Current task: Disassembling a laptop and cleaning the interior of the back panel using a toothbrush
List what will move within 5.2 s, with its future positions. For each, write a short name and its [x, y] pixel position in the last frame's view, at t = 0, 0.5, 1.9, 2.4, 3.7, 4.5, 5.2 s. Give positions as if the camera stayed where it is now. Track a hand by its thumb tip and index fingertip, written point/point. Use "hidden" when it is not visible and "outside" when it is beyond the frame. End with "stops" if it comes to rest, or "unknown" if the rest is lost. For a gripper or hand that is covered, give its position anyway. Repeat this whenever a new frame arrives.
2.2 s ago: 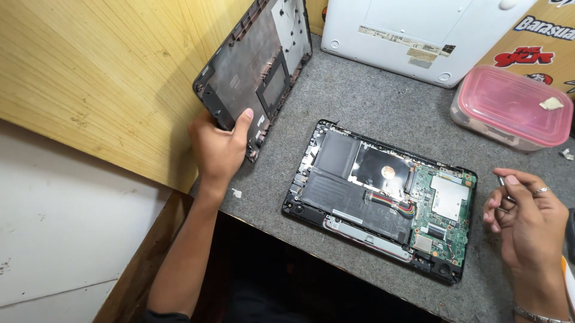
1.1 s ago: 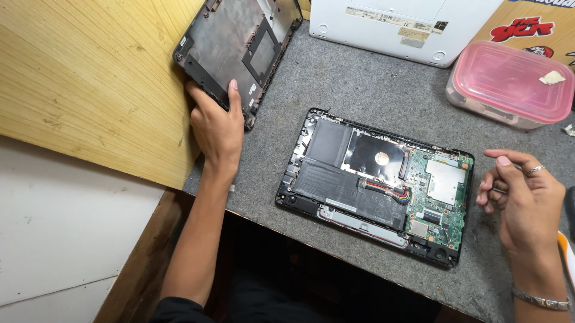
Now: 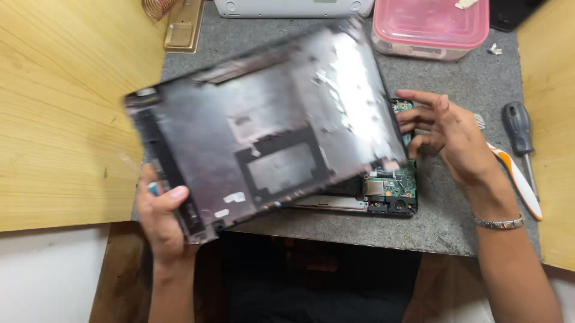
laptop back panel: [268, 130] [361, 128] [314, 136] [306, 121] [297, 131] [296, 155] [296, 152]
orange and white toothbrush: [512, 169] [512, 169] [516, 138] [363, 89] [372, 94] [331, 120] [338, 106]
small teal screwdriver with red cap: [153, 187] [181, 115] hidden [190, 116] stops
left hand: [184, 191]/[172, 162] [187, 117]/[177, 121] [246, 75]/[240, 90] [235, 75]/[227, 93] [252, 100]/[242, 113] [264, 116]/[272, 120] [268, 110]/[273, 119]
right hand: [440, 99]/[400, 96] [446, 91]/[447, 107] [523, 162]/[534, 151] [385, 105]/[379, 91] [389, 109]/[396, 102] [350, 131]/[352, 137] [355, 117]/[356, 123]

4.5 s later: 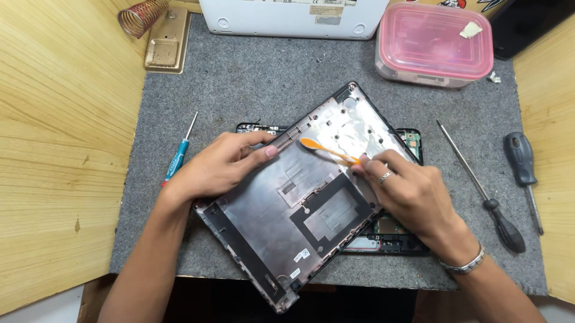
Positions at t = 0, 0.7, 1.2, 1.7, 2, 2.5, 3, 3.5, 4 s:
laptop back panel: [305, 193] [306, 191] [313, 191] [311, 193] [314, 192] [310, 205] [307, 206] [309, 207] [316, 201]
orange and white toothbrush: [343, 156] [351, 142] [329, 152] [352, 134] [379, 118] [370, 132] [380, 138] [387, 139] [415, 129]
left hand: [269, 150]/[278, 153] [274, 145]/[279, 153] [275, 145]/[280, 154] [276, 143]/[283, 150] [279, 150]/[286, 144] [278, 155]/[284, 151] stops
right hand: [362, 165]/[364, 172] [367, 151]/[368, 158] [349, 165]/[348, 167] [368, 145]/[370, 150] [395, 137]/[391, 136] [378, 154]/[383, 142] [399, 156]/[400, 148] [405, 156]/[403, 153] [427, 145]/[434, 142]

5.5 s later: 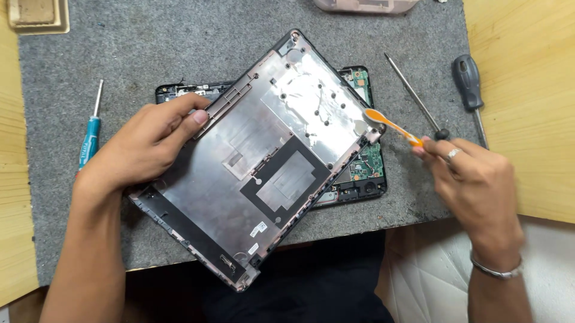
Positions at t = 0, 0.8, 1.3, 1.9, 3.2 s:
laptop back panel: [259, 160] [263, 155] [257, 156] [264, 152] [274, 153]
orange and white toothbrush: [406, 135] [387, 173] [347, 206] [338, 224] [346, 232]
left hand: [204, 116]/[212, 119] [207, 115]/[212, 121] [201, 119]/[207, 122] [211, 117]/[217, 120] [218, 109]/[210, 118]
right hand: [418, 150]/[422, 149] [405, 193]/[397, 187] [368, 226]/[362, 213] [357, 242]/[351, 228] [360, 253]/[350, 244]

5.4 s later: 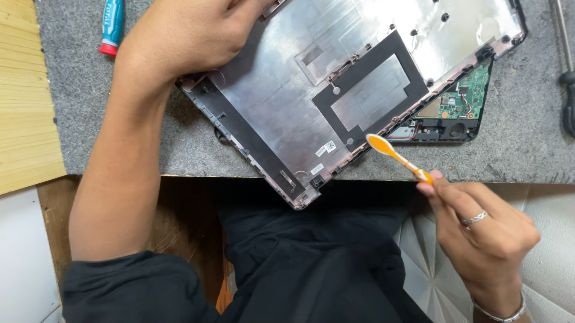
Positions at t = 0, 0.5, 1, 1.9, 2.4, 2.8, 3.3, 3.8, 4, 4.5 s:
laptop back panel: hidden hidden [312, 74] [305, 70] [320, 66] [339, 61] [345, 59] [344, 56] [343, 53] [339, 57]
orange and white toothbrush: [413, 168] [441, 142] [453, 133] [476, 117] [453, 118] [382, 173] [443, 136] [442, 126] [449, 118] [524, 73]
right hand: [422, 181]/[428, 182] [449, 163]/[455, 169] [468, 152]/[478, 152] [487, 139]/[496, 139] [469, 131]/[476, 133] [409, 180]/[409, 171] [449, 154]/[455, 157] [459, 145]/[462, 140] [466, 137]/[466, 127] [514, 102]/[519, 101]

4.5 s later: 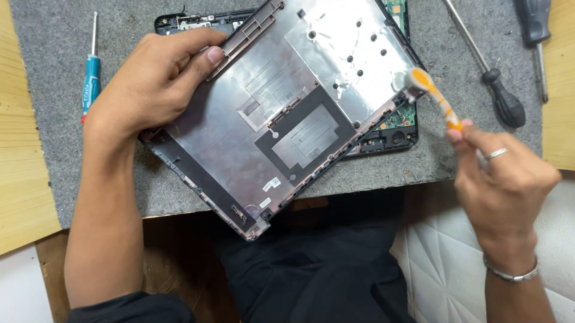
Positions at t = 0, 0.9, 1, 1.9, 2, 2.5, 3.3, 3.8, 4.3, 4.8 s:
laptop back panel: [283, 108] [283, 103] [283, 103] [284, 103] [282, 101] [282, 105] [281, 106] [281, 110] [278, 112] [277, 118]
orange and white toothbrush: [447, 112] [397, 148] [451, 104] [450, 104] [402, 138] [384, 155] [375, 131] [426, 51] [399, 92] [381, 102]
right hand: [445, 136]/[447, 137] [418, 158]/[419, 151] [450, 129]/[456, 120] [454, 126]/[458, 124] [425, 147]/[422, 139] [404, 169]/[404, 154] [405, 139]/[403, 124] [437, 77]/[430, 76] [413, 109]/[411, 105] [407, 111]/[403, 107]

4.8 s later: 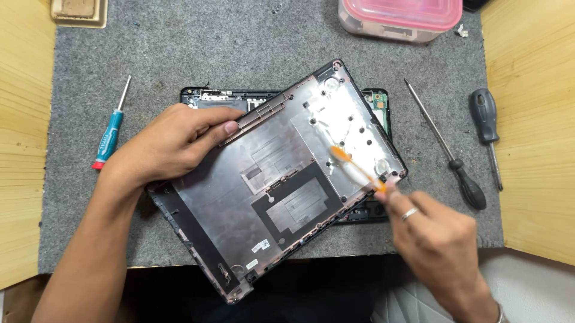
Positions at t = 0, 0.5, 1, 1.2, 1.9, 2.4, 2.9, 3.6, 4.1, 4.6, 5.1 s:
laptop back panel: [279, 179] [278, 180] [274, 178] [272, 177] [285, 177] [283, 179] [284, 178] [285, 176] [279, 177] [281, 177] [287, 171]
orange and white toothbrush: [370, 178] [399, 152] [399, 155] [409, 151] [389, 162] [379, 172] [381, 172] [364, 143] [366, 106] [370, 103] [279, 152]
left hand: [234, 130]/[247, 122] [235, 129]/[248, 122] [239, 128]/[256, 122] [237, 130]/[253, 114] [240, 123]/[253, 110] [239, 123]/[252, 108] [238, 124]/[251, 111] [234, 123]/[253, 117] [239, 127]/[253, 114] [239, 126]/[252, 112] [225, 118]/[250, 115]
right hand: [392, 188]/[388, 185] [411, 175]/[409, 169] [412, 178]/[415, 176] [409, 180]/[415, 178] [401, 187]/[404, 181] [390, 198]/[395, 189] [394, 195]/[394, 186] [389, 153]/[386, 161] [371, 134]/[374, 134] [370, 138]/[374, 138] [314, 175]/[306, 167]

